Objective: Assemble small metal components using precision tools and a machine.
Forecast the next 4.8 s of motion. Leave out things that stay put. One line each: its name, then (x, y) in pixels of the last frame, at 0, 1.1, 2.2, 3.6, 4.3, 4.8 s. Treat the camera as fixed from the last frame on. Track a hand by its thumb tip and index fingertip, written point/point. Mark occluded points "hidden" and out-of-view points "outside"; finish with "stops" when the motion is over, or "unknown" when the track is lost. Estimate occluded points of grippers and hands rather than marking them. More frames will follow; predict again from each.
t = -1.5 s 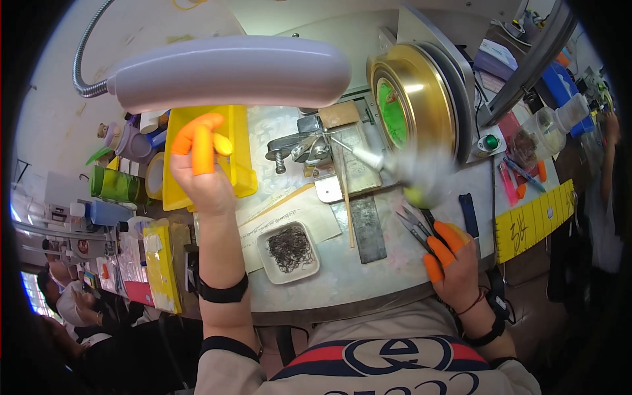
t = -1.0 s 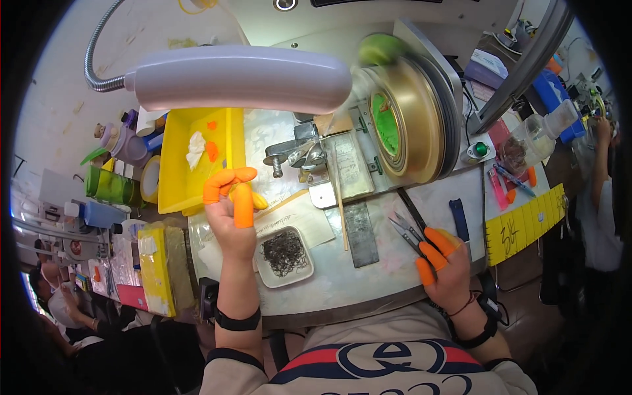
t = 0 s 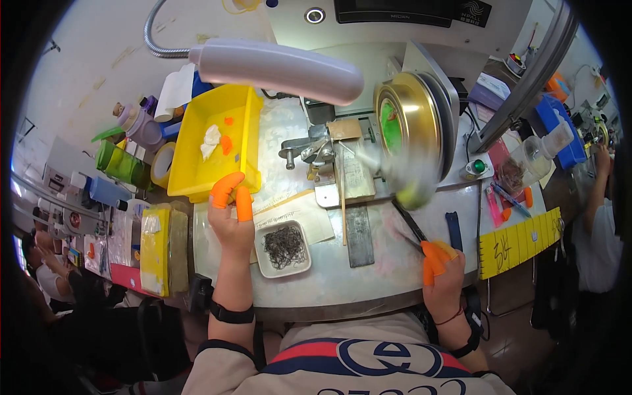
metal thread snips: (417, 246) (387, 280) (386, 278) hidden hidden (383, 288)
left hand: (244, 191)/(240, 178) (274, 176)/(277, 147) (300, 179)/(299, 173) (284, 144)/(293, 138) (275, 152)/(284, 153) (196, 113)/(191, 92)
right hand: (424, 264)/(426, 249) (392, 291)/(392, 279) (391, 287)/(391, 273) (368, 155)/(329, 187) (359, 161)/(330, 191) (378, 294)/(381, 285)

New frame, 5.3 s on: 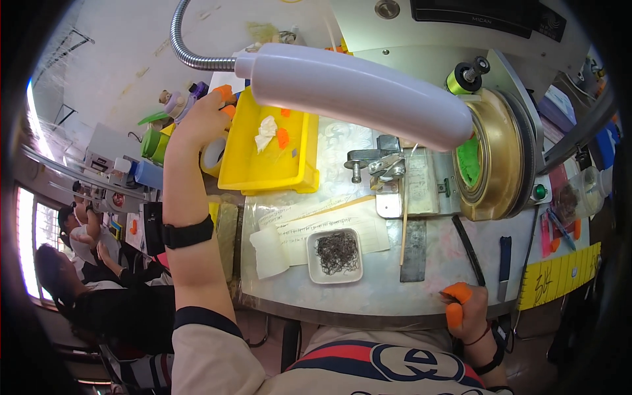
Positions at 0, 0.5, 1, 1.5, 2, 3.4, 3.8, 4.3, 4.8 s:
metal thread snips: (448, 298) (452, 253) (448, 182) (449, 201) (450, 220) (471, 263) (446, 279) (427, 252) (427, 254)
small metal hook with thread: hidden hidden hidden hidden (409, 215) (427, 251) stops
left hand: (228, 109)/(225, 92) (333, 148)/(328, 133) (346, 158)/(374, 166) (381, 173)/(381, 137) (391, 217)/(405, 206) (406, 267)/(422, 261) (421, 273)/(417, 257) stops
right hand: (443, 303)/(445, 296) (431, 321)/(432, 297) (421, 159)/(410, 158) (410, 158)/(403, 159) (416, 206)/(411, 203) (435, 248)/(429, 240) (465, 268)/(434, 227) (434, 248)/(421, 242) (431, 255)/(417, 243)

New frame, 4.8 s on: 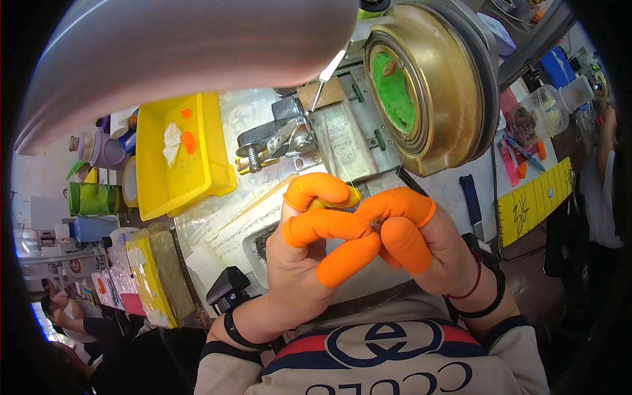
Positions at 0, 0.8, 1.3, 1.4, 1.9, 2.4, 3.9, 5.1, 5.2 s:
metal thread snips: (377, 225) (417, 231) (407, 230) stops
white glue bottle with blue nozzle: (575, 96) (575, 96) (571, 92) (572, 91) (573, 302) (502, 319) hidden (577, 95) (577, 95)
small metal hook with thread: (375, 229) hidden hidden hidden (368, 225) (370, 224) (323, 227) (362, 222) (362, 223)
left hand: (376, 254)/(366, 236) (360, 232)/(373, 228) (327, 231)/(336, 239) (338, 228)/(353, 236) (339, 238)/(365, 241) (345, 240)/(368, 239) (317, 229)/(325, 241) (351, 230)/(367, 224) (351, 230)/(367, 224)
right hand: (379, 234)/(358, 222) (429, 242)/(437, 207) (582, 91)/(592, 86) (575, 88)/(575, 75) unknown

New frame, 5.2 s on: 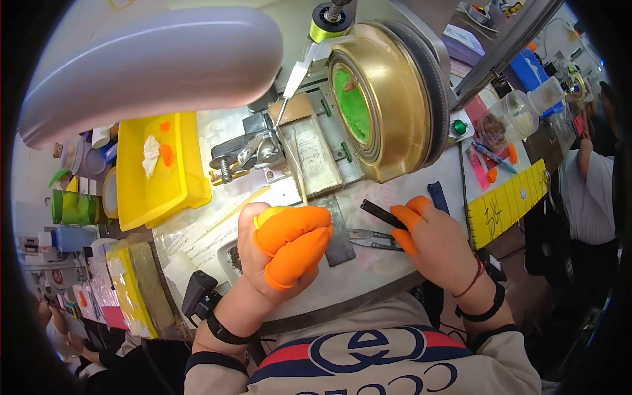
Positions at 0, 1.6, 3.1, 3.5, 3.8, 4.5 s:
black utility knife: (390, 217) (450, 254) (440, 263) (479, 267) (396, 213) (405, 216)
small metal hook with thread: (329, 229) (335, 223) (341, 218) (343, 232) (334, 214) hidden
left hand: (319, 237)/(332, 229) (324, 240)/(343, 230) (340, 242)/(341, 214) (328, 233)/(337, 230) (331, 225)/(326, 211) (338, 135)/(341, 115)
right hand: (402, 235)/(399, 212) (367, 305)/(394, 211) (369, 318)/(396, 221) (414, 285)/(437, 220) (409, 218)/(408, 199) (382, 121)/(356, 107)

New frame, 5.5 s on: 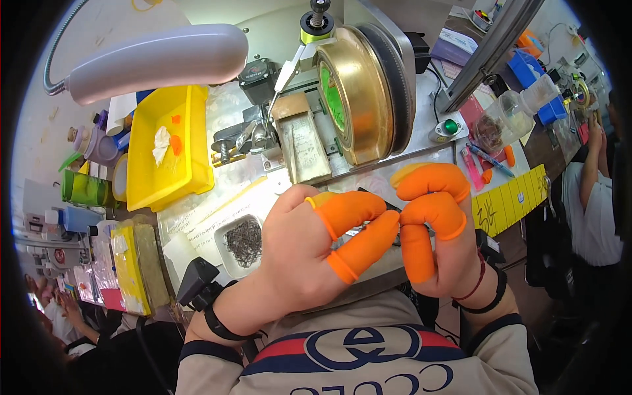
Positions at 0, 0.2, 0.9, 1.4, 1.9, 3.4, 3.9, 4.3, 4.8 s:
small metal hook with thread: (399, 223) (399, 235) (389, 236) (377, 231) (382, 234) hidden hidden hidden (353, 224)
left hand: (361, 227)/(383, 217) (363, 246)/(374, 224) (370, 249)/(375, 235) (346, 233)/(358, 223) (362, 242)/(370, 225) (235, 176)/(220, 171) (240, 184)/(226, 179) (300, 209)/(292, 183) (319, 244)/(319, 224)
right hand: (399, 229)/(401, 216) (397, 234)/(402, 219) (392, 238)/(392, 226) (386, 241)/(395, 211) (381, 243)/(388, 224) unknown

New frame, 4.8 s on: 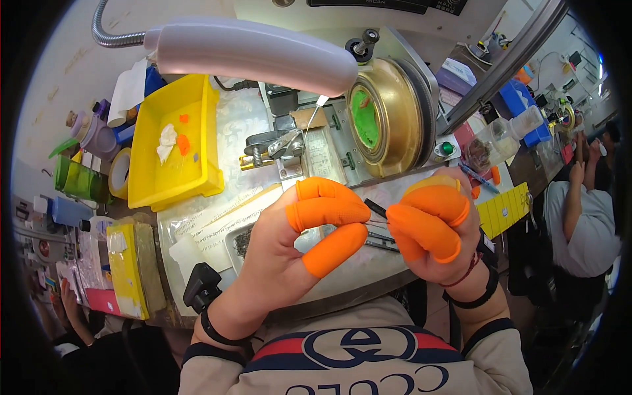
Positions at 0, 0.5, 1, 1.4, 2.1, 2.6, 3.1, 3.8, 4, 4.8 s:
small metal hook with thread: (383, 222) (377, 224) (365, 220) (366, 236) hidden hidden hidden hidden hidden hidden
left hand: (356, 239)/(359, 220) (363, 237)/(371, 218) (352, 228)/(356, 210) (340, 234)/(358, 225) (480, 285)/(533, 236) (508, 246)/(527, 237) (490, 233)/(502, 218) (489, 224)/(505, 207) (472, 253)/(501, 239) (357, 298)/(368, 278)
right hand: (399, 230)/(386, 212) (381, 234)/(374, 217) (389, 235)/(384, 205) (381, 246)/(384, 226) (513, 260)/(529, 241) (564, 326)/(569, 323) (497, 233)/(499, 232) (520, 249)/(520, 245) (499, 232)/(498, 224) (426, 256)/(417, 230)

